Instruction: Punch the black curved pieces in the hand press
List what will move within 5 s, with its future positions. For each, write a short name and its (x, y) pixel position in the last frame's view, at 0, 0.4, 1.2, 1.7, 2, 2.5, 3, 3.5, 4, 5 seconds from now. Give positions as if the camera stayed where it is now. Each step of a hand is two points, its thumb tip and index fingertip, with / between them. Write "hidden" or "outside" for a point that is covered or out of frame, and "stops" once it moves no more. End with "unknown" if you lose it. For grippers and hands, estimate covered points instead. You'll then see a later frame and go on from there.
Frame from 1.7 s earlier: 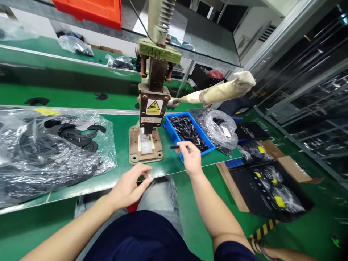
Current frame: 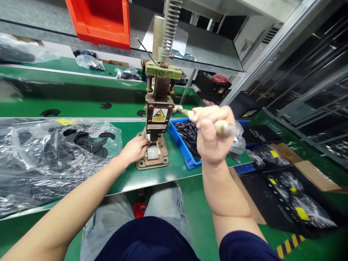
tape-wrapped press lever: (200, 118) (185, 138) stops
black curved piece: (107, 135) (107, 135) (117, 133) (147, 148) (148, 148) (150, 145) stops
black curved piece: hidden hidden hidden hidden hidden hidden (100, 139) (124, 139) (142, 140) (143, 138)
left hand: (148, 145)/(151, 146) (135, 140)/(137, 139) (121, 135)/(118, 137) (150, 143)/(142, 144) (154, 143)/(146, 143) (152, 142)/(148, 142) (102, 143)/(99, 139) (133, 141)/(123, 141) (147, 140)/(140, 142) (147, 142)/(141, 144)
right hand: (203, 121)/(200, 124) (184, 160)/(184, 164) stops

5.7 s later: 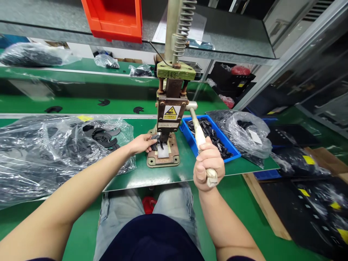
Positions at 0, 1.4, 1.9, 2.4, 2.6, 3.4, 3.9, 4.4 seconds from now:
tape-wrapped press lever: (201, 138) (236, 99) stops
small black strip: hidden (166, 165) (165, 167) (159, 171) (168, 173) hidden hidden hidden
black curved piece: (162, 143) (162, 163) (157, 163) (155, 172) (162, 173) hidden hidden hidden
black curved piece: (155, 137) (151, 160) (150, 165) (151, 175) (157, 171) hidden hidden hidden
left hand: (160, 142)/(154, 143) (158, 162)/(150, 167) (157, 161)/(149, 164) (158, 164)/(147, 169) (162, 172)/(160, 171) (160, 181)/(155, 185) stops
right hand: (198, 165)/(200, 167) (155, 165)/(158, 165) (159, 168)/(158, 166) (158, 175)/(156, 173) (167, 176)/(163, 173) unknown

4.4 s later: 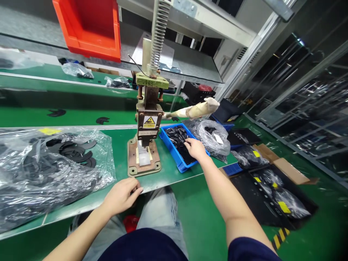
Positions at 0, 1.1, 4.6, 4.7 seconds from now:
tape-wrapped press lever: (191, 112) (191, 112) (172, 137) (174, 139)
small black strip: (185, 142) (144, 183) hidden hidden
left hand: (141, 188)/(137, 192) (139, 188)/(142, 183) (126, 151)/(124, 154) (129, 152)/(125, 155)
right hand: (184, 142)/(183, 142) (147, 179)/(149, 181) (173, 154)/(175, 155) (174, 157)/(176, 158)

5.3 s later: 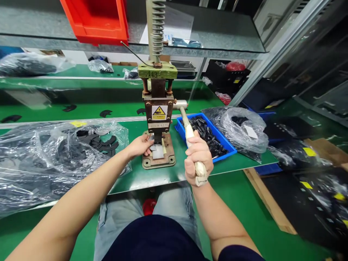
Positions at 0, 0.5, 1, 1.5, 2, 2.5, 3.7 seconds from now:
tape-wrapped press lever: (190, 135) (186, 135) (189, 135) (188, 134) (186, 136) (184, 135) (183, 134)
black curved piece: hidden hidden hidden (113, 146) (137, 138) (146, 139) (150, 138)
left hand: (158, 142)/(151, 142) (158, 142)/(156, 142) (119, 136)/(115, 134) (117, 139)/(115, 139) (136, 140)/(135, 143) (149, 141)/(144, 141) (154, 143)/(152, 141)

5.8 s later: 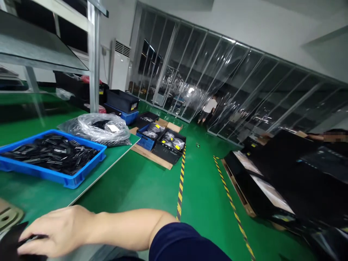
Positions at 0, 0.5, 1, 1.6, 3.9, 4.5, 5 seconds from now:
black curved piece: (19, 238) outside outside outside hidden hidden hidden
black curved piece: (10, 243) outside outside hidden hidden hidden hidden
small black strip: hidden hidden hidden hidden (41, 141) outside outside

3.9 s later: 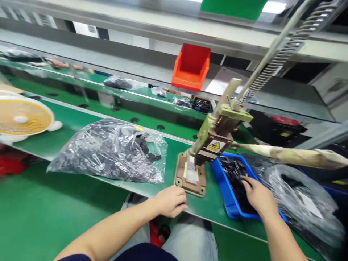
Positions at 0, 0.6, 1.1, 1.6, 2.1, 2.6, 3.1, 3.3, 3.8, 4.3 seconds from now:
tape-wrapped press lever: (285, 154) (285, 154) (285, 154) (285, 154) (284, 169) (241, 179) stops
small black strip: (243, 178) (183, 210) (182, 212) (180, 181) (190, 169) (188, 167) hidden hidden hidden hidden
black curved piece: (154, 157) (154, 157) (154, 157) (154, 157) (154, 157) (154, 157) (154, 157) (164, 152) (189, 170) (194, 172)
left hand: (187, 209)/(184, 206) (180, 212)/(184, 205) (178, 213)/(176, 216) (182, 182)/(179, 179) (188, 170)/(189, 171) (183, 167)/(185, 167) (154, 158)/(153, 158) (163, 154)/(160, 156) (189, 165)/(182, 164) (192, 167)/(184, 166)
right hand: (243, 178)/(240, 179) (186, 217)/(187, 196) (183, 218)/(182, 200) (250, 188)/(258, 175) (299, 179)/(290, 166) (234, 205)/(234, 206) (235, 204)/(234, 205) (235, 204)/(234, 205) (235, 205)/(234, 206) (233, 206)/(234, 206)

